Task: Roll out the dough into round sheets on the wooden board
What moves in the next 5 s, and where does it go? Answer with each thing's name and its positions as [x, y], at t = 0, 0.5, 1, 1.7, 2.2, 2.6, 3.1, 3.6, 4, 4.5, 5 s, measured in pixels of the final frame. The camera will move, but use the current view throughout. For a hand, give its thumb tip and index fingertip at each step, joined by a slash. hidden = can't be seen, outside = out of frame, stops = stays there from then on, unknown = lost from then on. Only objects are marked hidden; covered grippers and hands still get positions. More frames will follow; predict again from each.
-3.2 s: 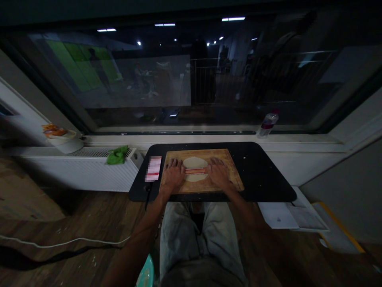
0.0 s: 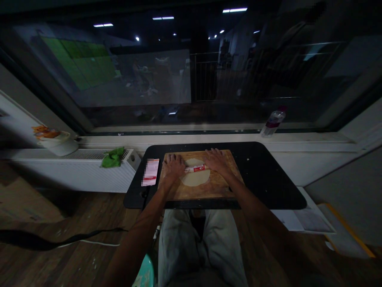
wooden rolling pin with red label: [195, 169] [197, 172] [198, 174] [201, 178] [202, 178] [202, 175] [200, 169] [200, 171] [200, 174] [200, 179] [201, 182]
left hand: [181, 160]/[180, 158] [183, 168]/[181, 163] [186, 174]/[182, 169] [188, 181]/[186, 173] [188, 173]/[185, 166] [188, 163]/[185, 157] [188, 150]/[188, 148] [187, 158]/[185, 152] [185, 166]/[184, 159] [185, 174]/[184, 166] [185, 177]/[184, 168]
right hand: [204, 157]/[205, 150] [207, 161]/[207, 153] [209, 162]/[208, 156] [213, 165]/[213, 160] [218, 172]/[218, 164] [218, 171]/[218, 163] [216, 160]/[217, 154] [215, 166]/[214, 158] [215, 170]/[214, 163] [217, 177]/[216, 168] [217, 180]/[216, 170]

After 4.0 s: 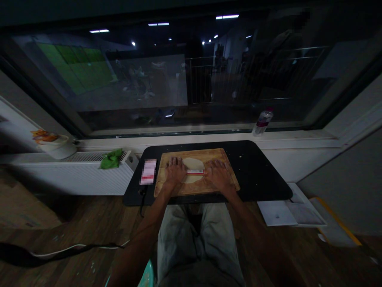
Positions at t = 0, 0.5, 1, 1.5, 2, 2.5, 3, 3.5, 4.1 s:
wooden rolling pin with red label: [196, 172] [195, 176] [196, 179] [193, 173] [190, 166] [190, 167] [192, 172] [191, 177] [191, 175]
left hand: [181, 164]/[180, 158] [181, 172]/[180, 165] [181, 175]/[180, 166] [177, 170]/[178, 163] [175, 161]/[177, 159] stops
right hand: [209, 167]/[209, 162] [211, 173]/[211, 166] [212, 177]/[211, 168] [209, 168]/[204, 161] [204, 159]/[203, 155] [204, 160]/[204, 155] [204, 171]/[205, 164] [200, 188]/[200, 172] [201, 177]/[204, 167]

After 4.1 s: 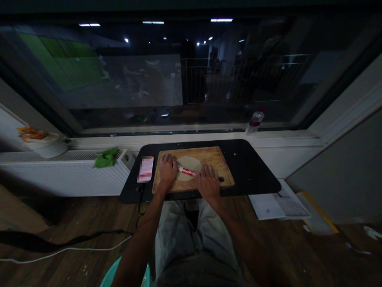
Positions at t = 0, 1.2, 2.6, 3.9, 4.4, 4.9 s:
wooden rolling pin with red label: [188, 172] [197, 152] [193, 155] [189, 164] [190, 166] [190, 168]
left hand: [173, 160]/[175, 156] [186, 162]/[184, 154] [174, 159]/[172, 163] [179, 156]/[179, 154] [178, 160]/[179, 155] [178, 164]/[179, 160]
right hand: [198, 173]/[201, 165] [209, 162]/[207, 157] [206, 163]/[204, 157] unknown

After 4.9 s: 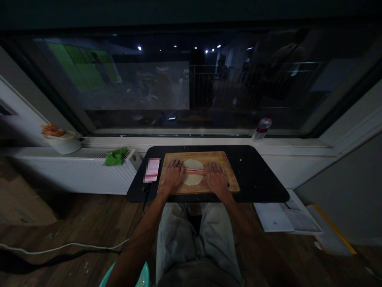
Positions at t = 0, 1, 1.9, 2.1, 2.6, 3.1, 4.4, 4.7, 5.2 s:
left hand: [183, 167]/[184, 163] [183, 160]/[183, 156] [184, 161]/[183, 156] [183, 160]/[183, 156] [184, 161]/[183, 156] [184, 162]/[183, 158] [184, 165]/[185, 164] [183, 169]/[184, 165] [182, 175]/[185, 170]
right hand: [208, 170]/[209, 163] [206, 159]/[206, 153] [207, 168]/[209, 161] [207, 162]/[208, 157] [207, 162]/[209, 155] [208, 170]/[210, 162] [208, 169]/[208, 162] [209, 172]/[208, 163] [210, 177]/[208, 168]

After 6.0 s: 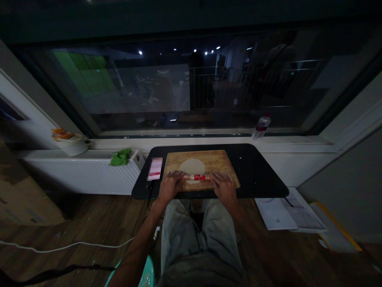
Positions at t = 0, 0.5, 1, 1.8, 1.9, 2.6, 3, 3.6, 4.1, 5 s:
wooden rolling pin with red label: [196, 177] [195, 181] [195, 185] [194, 184] [194, 184] [203, 152] [203, 153] [204, 154] [201, 158] [198, 159]
left hand: [183, 179]/[186, 175] [182, 181]/[185, 177] [177, 186]/[184, 183] [176, 186]/[183, 181] [178, 184]/[183, 180] [195, 165]/[191, 156] [196, 163]/[192, 159] [183, 164]/[179, 163] [189, 169]/[189, 167] [200, 173]/[202, 167]
right hand: [212, 179]/[207, 175] [213, 182]/[209, 180] [210, 186]/[204, 181] [208, 184]/[202, 178] [207, 184]/[202, 178] [212, 160]/[210, 157] [212, 161]/[209, 157] [212, 162]/[211, 157] [210, 165]/[208, 159] [201, 160]/[201, 161]

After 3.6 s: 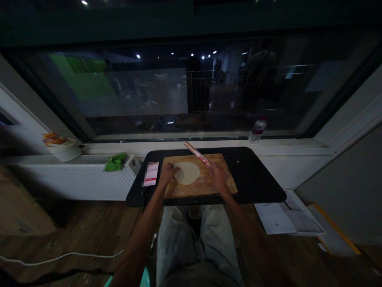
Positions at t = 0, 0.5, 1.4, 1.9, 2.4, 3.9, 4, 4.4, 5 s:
wooden rolling pin with red label: [201, 157] [197, 162] [195, 162] [194, 162] [194, 162] [205, 167] stops
left hand: [180, 168]/[175, 167] [186, 173]/[186, 171] [197, 177]/[198, 171] [197, 177]/[198, 171] [197, 177]/[198, 171] [201, 175]/[199, 168] stops
right hand: [209, 165]/[208, 161] [207, 169]/[205, 163] [198, 164]/[198, 165] unknown

